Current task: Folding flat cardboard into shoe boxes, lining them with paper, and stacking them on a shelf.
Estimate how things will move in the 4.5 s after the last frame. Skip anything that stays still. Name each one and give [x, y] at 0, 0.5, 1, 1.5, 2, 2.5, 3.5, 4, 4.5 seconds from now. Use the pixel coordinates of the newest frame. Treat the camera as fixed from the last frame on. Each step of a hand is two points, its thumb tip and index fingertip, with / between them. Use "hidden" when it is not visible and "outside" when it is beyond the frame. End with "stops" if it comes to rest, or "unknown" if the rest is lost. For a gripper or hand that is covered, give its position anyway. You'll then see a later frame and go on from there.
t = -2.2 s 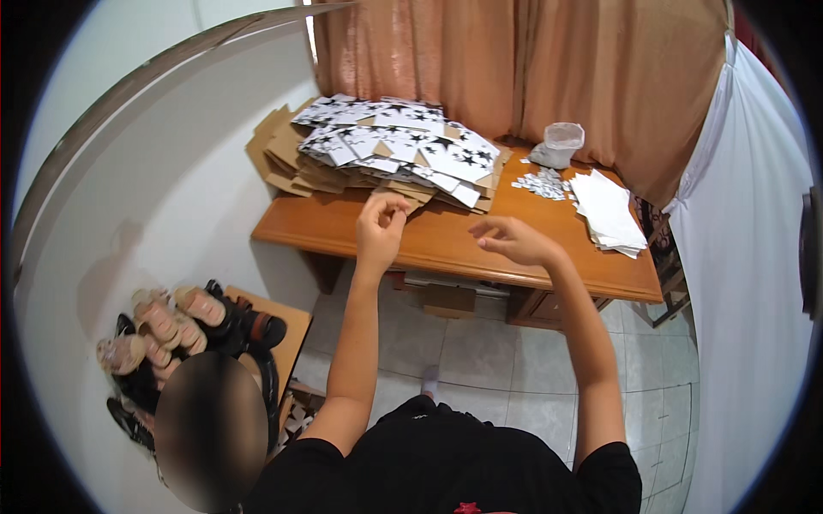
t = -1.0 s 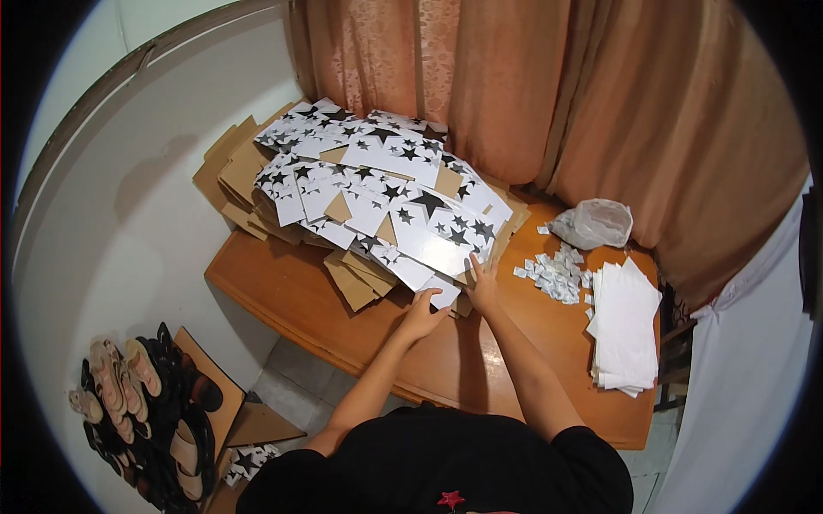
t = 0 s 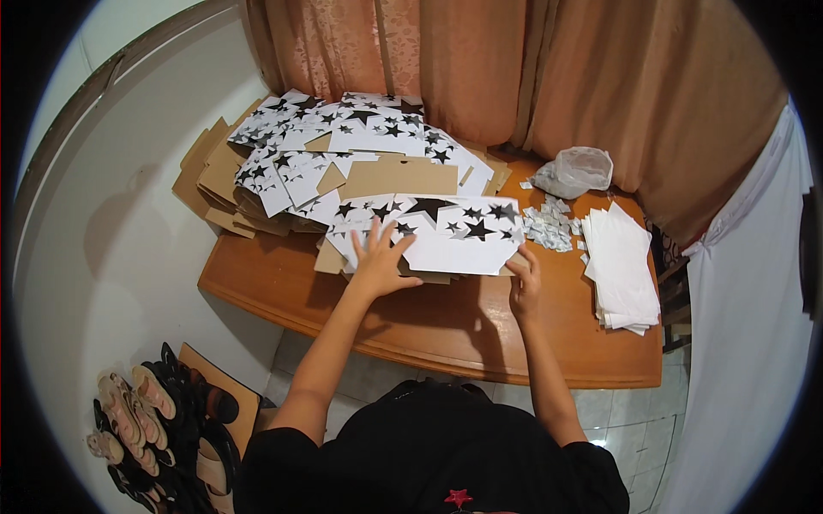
white star-patterned cardboard shoe box: [427, 229] [471, 227] [564, 249] [587, 252] [594, 265] [558, 313] [546, 310] stops
left hand: [411, 281]/[415, 238] [447, 234]/[474, 214] [530, 240]/[543, 207] [558, 254]/[550, 241] [515, 309]/[511, 289] [471, 305]/[466, 288] [461, 314]/[459, 290] [493, 344]/[453, 296] unknown
right hand: [512, 271]/[508, 263] [538, 288]/[581, 274] [536, 313]/[573, 292] [555, 323]/[572, 294] [625, 270]/[626, 257] [580, 281]/[574, 267] [590, 317]/[604, 296] [597, 323]/[605, 317] [583, 318]/[608, 298]

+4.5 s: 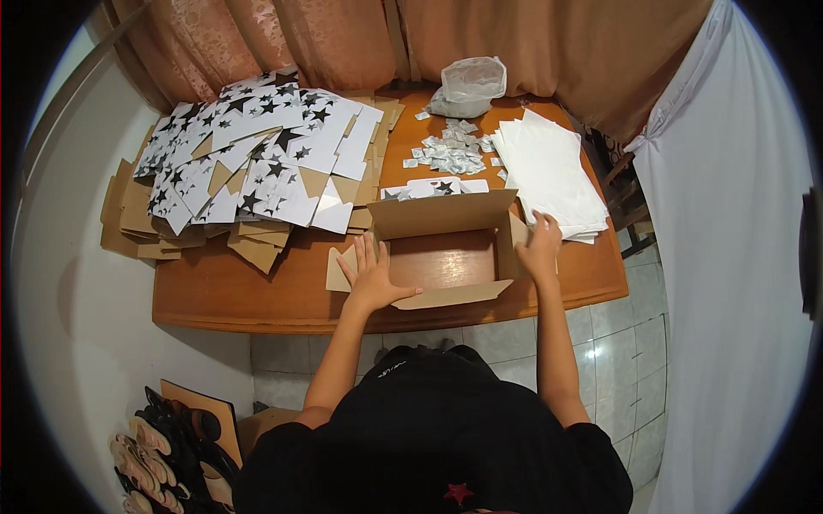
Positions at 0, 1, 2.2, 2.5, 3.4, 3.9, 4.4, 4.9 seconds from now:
right hand: [513, 241]/[537, 212] [527, 240]/[540, 228] [467, 254]/[491, 214] [464, 253]/[488, 213] [464, 242]/[489, 214] [471, 248]/[483, 217] [468, 256]/[481, 216] [477, 240]/[503, 211]

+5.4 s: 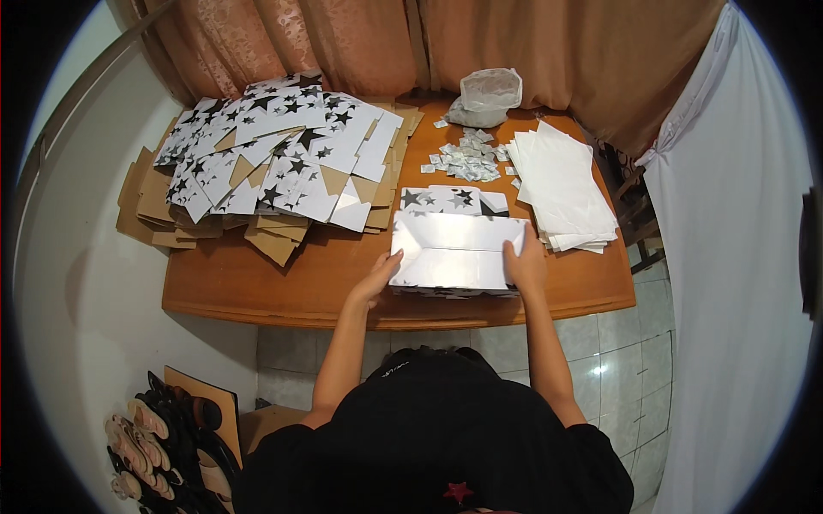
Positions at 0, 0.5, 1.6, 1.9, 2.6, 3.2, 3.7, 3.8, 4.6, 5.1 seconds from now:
white star-patterned cardboard shoe box: [458, 248] [427, 189] [454, 231] [454, 227] stops
white lining paper sheet: [564, 184] [564, 184] [564, 184] [564, 184] [564, 184] [563, 182] [558, 170] [559, 171] [494, 157] [461, 195]
left hand: [405, 254]/[396, 257] [439, 255]/[398, 204] [409, 285]/[396, 267] [410, 281]/[407, 271] [405, 265]/[400, 245] [535, 230]/[535, 213] [523, 201]/[521, 193] [528, 201]/[527, 198] [453, 195]/[470, 183] [417, 269]/[429, 254]
right hand: [511, 243]/[531, 224] [502, 231]/[508, 219] [515, 233]/[513, 228] [453, 263]/[454, 250] [475, 247]/[474, 238] [568, 223]/[573, 213] [552, 220]/[552, 217] [557, 219]/[557, 218] [525, 214]/[520, 199] [486, 267]/[481, 257]

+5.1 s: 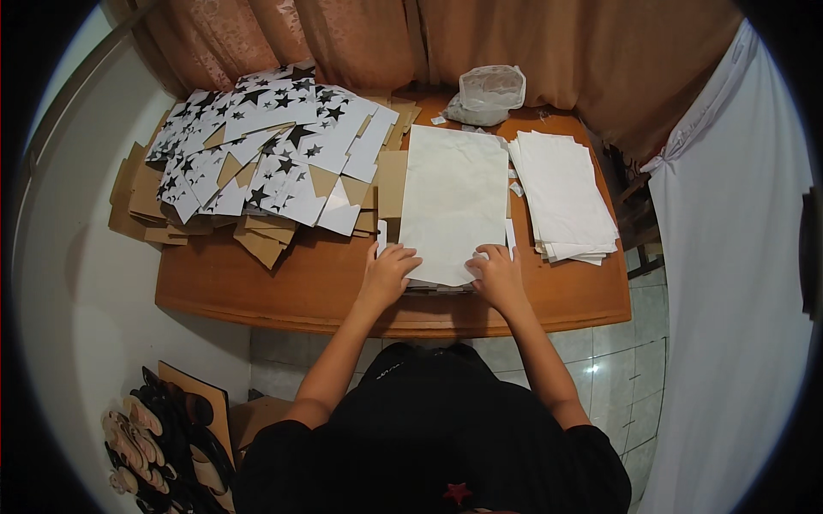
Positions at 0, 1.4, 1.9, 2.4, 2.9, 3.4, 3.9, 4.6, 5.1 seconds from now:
white lining paper sheet: [454, 203] [443, 214] [449, 217] [449, 224] [447, 228] [446, 227] [442, 226] [448, 239] [449, 258]
small silica gel packet: hidden hidden hidden hidden [486, 159] [507, 147] [446, 251] [446, 251] hidden
left hand: [405, 277]/[418, 262] [473, 269]/[467, 271] [461, 214]/[457, 177] [470, 220]/[454, 185] [484, 217]/[478, 185] [432, 188]/[408, 161] [411, 183]/[389, 167] [399, 223]/[397, 220] [394, 254]/[400, 247]
right hand: [477, 277]/[473, 268] [467, 214]/[463, 188] [490, 175]/[492, 177] [496, 157]/[498, 153] [486, 167]/[485, 155] [505, 142]/[503, 140] [470, 218]/[471, 202] [497, 213]/[494, 204] [493, 254]/[496, 246]

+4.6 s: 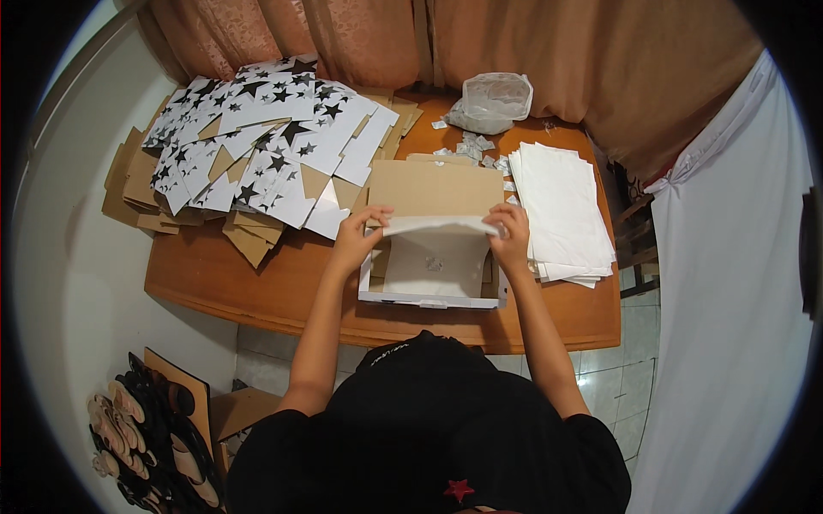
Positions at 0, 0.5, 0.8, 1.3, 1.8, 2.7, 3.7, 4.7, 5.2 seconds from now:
white star-patterned cardboard shoe box: [435, 235] [435, 235] [435, 235] [435, 235] [437, 242] [430, 258] [431, 252] stops
white lining paper sheet: [436, 253] [436, 272] [436, 275] [438, 267] [441, 270] hidden hidden hidden hidden
left hand: [386, 232]/[385, 229] [380, 264]/[386, 257] [421, 279]/[423, 260] [424, 276]/[427, 248] [402, 264]/[390, 235] [390, 306]/[384, 295] [410, 306]/[418, 290] [421, 288]/[415, 279] [424, 289]/[421, 276]
right hand: [490, 228]/[488, 219] [481, 271]/[485, 263] [457, 280]/[456, 260] [460, 277]/[461, 262] [476, 237]/[491, 214] [492, 276]/[492, 260] [464, 286]/[470, 268] [437, 285]/[439, 280] [435, 284]/[438, 280]

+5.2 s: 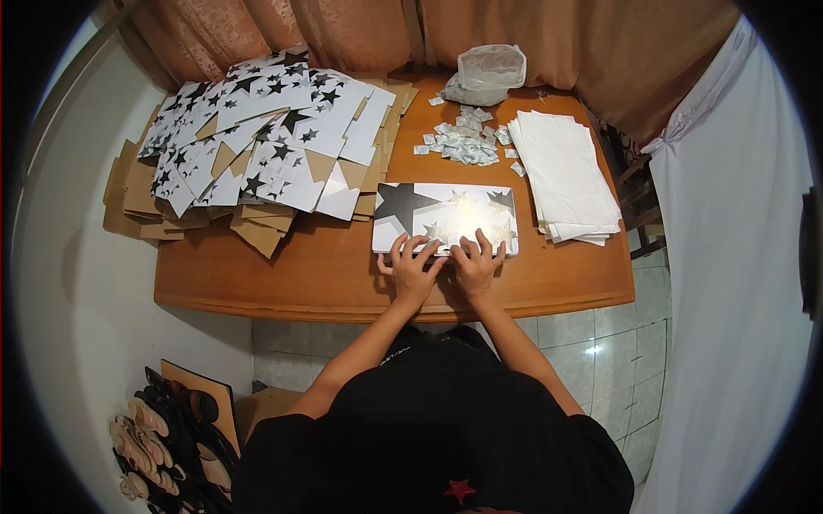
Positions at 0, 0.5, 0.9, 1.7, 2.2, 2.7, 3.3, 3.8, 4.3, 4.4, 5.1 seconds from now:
white star-patterned cardboard shoe box: [445, 220] [444, 217] [441, 227] [370, 379] outside hidden hidden hidden hidden hidden hidden
left hand: [441, 258]/[437, 245] [443, 255]/[438, 245] [431, 254]/[420, 242] [403, 435]/[368, 419] outside unknown
right hand: [451, 252]/[454, 248] [456, 244]/[460, 239] [487, 210]/[492, 194] [437, 407]/[419, 365] outside unknown

